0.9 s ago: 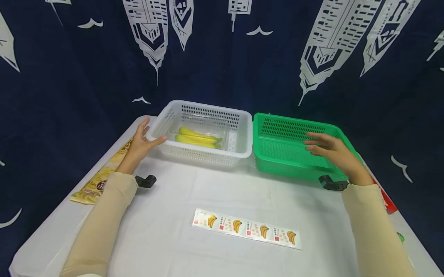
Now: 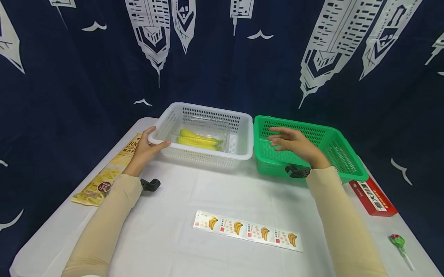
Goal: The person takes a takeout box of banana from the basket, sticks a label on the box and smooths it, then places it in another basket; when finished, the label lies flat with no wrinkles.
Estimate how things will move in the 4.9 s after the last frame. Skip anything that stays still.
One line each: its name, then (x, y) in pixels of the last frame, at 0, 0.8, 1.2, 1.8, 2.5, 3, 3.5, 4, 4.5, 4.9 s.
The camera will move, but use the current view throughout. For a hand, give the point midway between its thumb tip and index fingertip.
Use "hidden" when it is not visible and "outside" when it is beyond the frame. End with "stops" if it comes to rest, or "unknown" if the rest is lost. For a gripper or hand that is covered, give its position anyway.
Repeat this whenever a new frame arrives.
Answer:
clear plastic takeout box of bananas: (202, 135) (202, 135) (202, 135) (202, 135) (202, 135) (201, 135) (200, 133) (200, 120) (208, 113) (215, 117)
right hand: (276, 135) (250, 128) (239, 125) (230, 126) (225, 130) (223, 130) (222, 125) (226, 116) (239, 111) (249, 114)

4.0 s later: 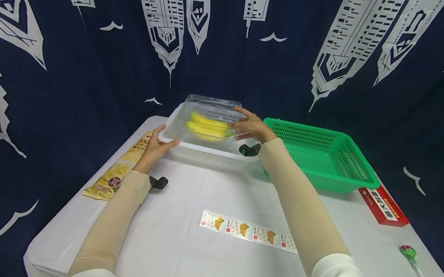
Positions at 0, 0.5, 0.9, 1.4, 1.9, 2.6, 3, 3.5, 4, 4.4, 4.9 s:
clear plastic takeout box of bananas: (210, 121) (218, 114) (225, 118) (234, 128) (246, 141) (256, 171) (260, 185) (261, 192) stops
right hand: (236, 117) (250, 113) (260, 115) (272, 123) (287, 136) (299, 167) (301, 184) (303, 193) (300, 193) (298, 191) (302, 188)

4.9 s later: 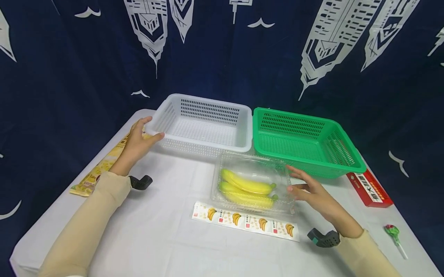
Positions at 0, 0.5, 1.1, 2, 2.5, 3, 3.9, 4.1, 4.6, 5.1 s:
banana label sticker: (205, 212) (205, 212) (205, 212) (205, 212) (204, 216) (206, 219) (207, 217) (210, 216) (221, 215) (228, 210)
white backing strip of banana labels: (245, 222) (245, 222) (245, 222) (258, 221) (257, 221) (256, 220) (254, 219) (254, 219) (244, 219) (234, 222)
left hand: (161, 125) (185, 148) (203, 184) (199, 215) (196, 222) (200, 221) (203, 226) (200, 224) (194, 223) (191, 221)
right hand: (292, 177) (289, 180) (264, 195) (220, 228) (214, 226) (212, 225) (214, 227) (218, 226) (232, 223) (241, 215)

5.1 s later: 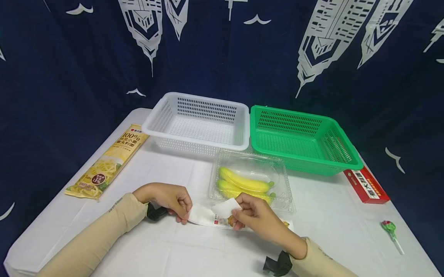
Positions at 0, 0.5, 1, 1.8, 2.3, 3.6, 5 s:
banana label sticker: (225, 209) (228, 208) (227, 207) (230, 200) (245, 189) (254, 171) (253, 174)
white backing strip of banana labels: (231, 222) (242, 221) stops
left hand: (188, 221) (191, 205) (214, 163) (227, 166) stops
right hand: (238, 214) (238, 211) (244, 205) (242, 196) (251, 186) (264, 171) (262, 172)

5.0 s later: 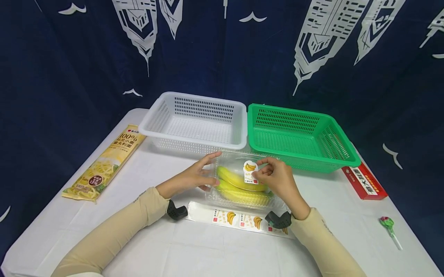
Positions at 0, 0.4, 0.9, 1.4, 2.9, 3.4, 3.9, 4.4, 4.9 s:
right hand: (260, 171) (260, 169) (257, 172) (255, 172) (364, 142) (357, 154) stops

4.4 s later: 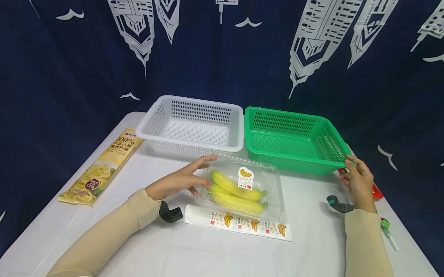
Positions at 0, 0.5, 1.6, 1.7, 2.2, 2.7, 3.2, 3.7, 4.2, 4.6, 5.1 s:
clear plastic takeout box of bananas: (242, 188) (246, 188) (263, 149) (265, 146) (277, 135) (287, 128) (291, 125) (292, 124) (289, 127) (289, 134) (287, 137)
banana label sticker: (246, 178) (249, 178) (265, 137) (268, 134) (277, 124) (288, 116) (294, 115) (294, 112) (291, 117) (290, 124) (290, 130)
left hand: (219, 171) (219, 167) (228, 127) (230, 125) (241, 116) (254, 109) (263, 108) (266, 110) (267, 114) (271, 118) (273, 121)

